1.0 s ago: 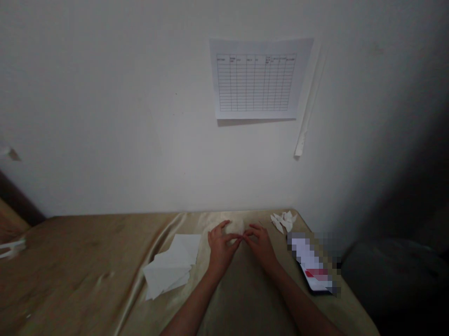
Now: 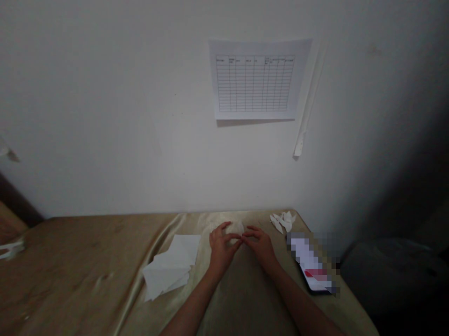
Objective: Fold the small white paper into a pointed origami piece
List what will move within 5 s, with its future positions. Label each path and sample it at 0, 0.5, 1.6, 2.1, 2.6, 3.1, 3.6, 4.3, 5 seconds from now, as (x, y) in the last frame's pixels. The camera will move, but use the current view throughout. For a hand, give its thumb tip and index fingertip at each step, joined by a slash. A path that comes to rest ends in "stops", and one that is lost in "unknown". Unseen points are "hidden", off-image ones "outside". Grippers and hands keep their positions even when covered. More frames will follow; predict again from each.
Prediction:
small folded white paper: (239, 231) (238, 231) (240, 232) (241, 232) (240, 236) (240, 240) (242, 243) (240, 246) (240, 250)
left hand: (240, 240)/(240, 237) (240, 240)/(240, 237) (235, 240)/(238, 237) (237, 238)/(238, 234) (236, 240)/(238, 239) (236, 242)/(238, 242) (236, 244)/(236, 234) (236, 246)/(237, 243) (239, 252)/(239, 249)
right hand: (241, 237)/(243, 235) (243, 236)/(243, 235) (244, 238)/(243, 237) (245, 238)/(244, 237) (244, 238)/(243, 237) (246, 240)/(244, 234) (244, 242)/(243, 240) (243, 243)/(238, 238) (247, 242)/(243, 245)

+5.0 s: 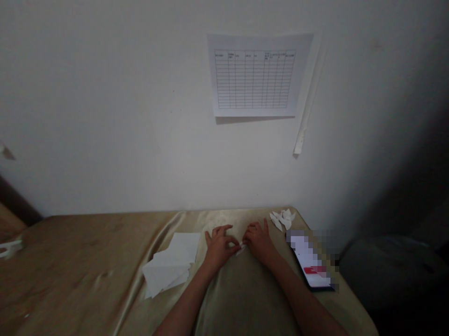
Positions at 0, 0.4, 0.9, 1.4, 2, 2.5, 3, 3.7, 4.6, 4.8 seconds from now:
left hand: (238, 250)/(239, 247) (238, 248)/(239, 247) (238, 246)/(239, 246) (237, 246)/(238, 246) (234, 245)/(236, 242) (229, 247)/(235, 241) (237, 248)/(237, 249) stops

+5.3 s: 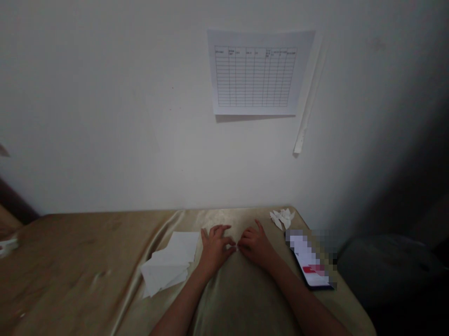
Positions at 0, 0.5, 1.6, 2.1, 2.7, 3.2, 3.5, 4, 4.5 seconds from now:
small folded white paper: (236, 247) (236, 247) (237, 246) (235, 245) (236, 233) (237, 234) (238, 235) (239, 236) (240, 240)
left hand: (232, 250)/(235, 247) (230, 250)/(232, 249) (233, 247)/(234, 251) (228, 245)/(230, 242) (237, 236)/(235, 235) (233, 235)/(233, 234) (233, 234)/(233, 234) (232, 233)/(233, 232) (230, 232)/(232, 232)
right hand: (240, 246)/(239, 248) (239, 245)/(238, 248) (242, 249)/(241, 251) (239, 244)/(237, 243) (239, 234)/(239, 234) (239, 237)/(239, 235) (239, 239)/(240, 239) stops

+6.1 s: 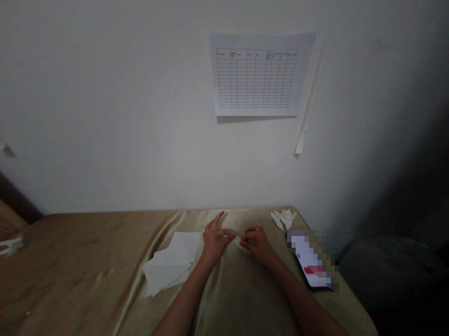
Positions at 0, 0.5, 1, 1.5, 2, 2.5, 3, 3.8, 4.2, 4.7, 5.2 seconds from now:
left hand: (233, 233)/(233, 234) (234, 235)/(233, 225) (240, 246)/(241, 244) (243, 248)/(241, 245) (242, 260)/(243, 244) (241, 252)/(242, 243) (241, 249)/(242, 246) (240, 245)/(240, 245) (241, 245)/(238, 243) stops
right hand: (241, 242)/(240, 241) (245, 240)/(244, 234) (244, 243)/(244, 243) (249, 244)/(244, 245) (250, 246)/(244, 246) (247, 246)/(244, 247) (248, 244)/(244, 243) (244, 242)/(243, 243) (244, 241)/(244, 242) stops

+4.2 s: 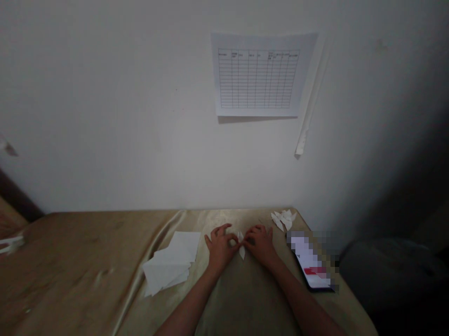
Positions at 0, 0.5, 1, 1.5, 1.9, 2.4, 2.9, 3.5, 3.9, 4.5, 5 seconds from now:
small folded white paper: (241, 245) (241, 246) (242, 246) (242, 247) (242, 247) (242, 247) (241, 245) (246, 235) (242, 238) (240, 246) (240, 246)
left hand: (240, 245)/(238, 243) (238, 243)/(239, 243) (238, 242)/(238, 242) (238, 244)/(240, 241) (239, 242)/(241, 235) (238, 242)/(238, 236) (234, 245)/(238, 239) (233, 238)/(234, 230) (236, 243)/(237, 238) (235, 245)/(237, 240) (235, 252)/(238, 244)

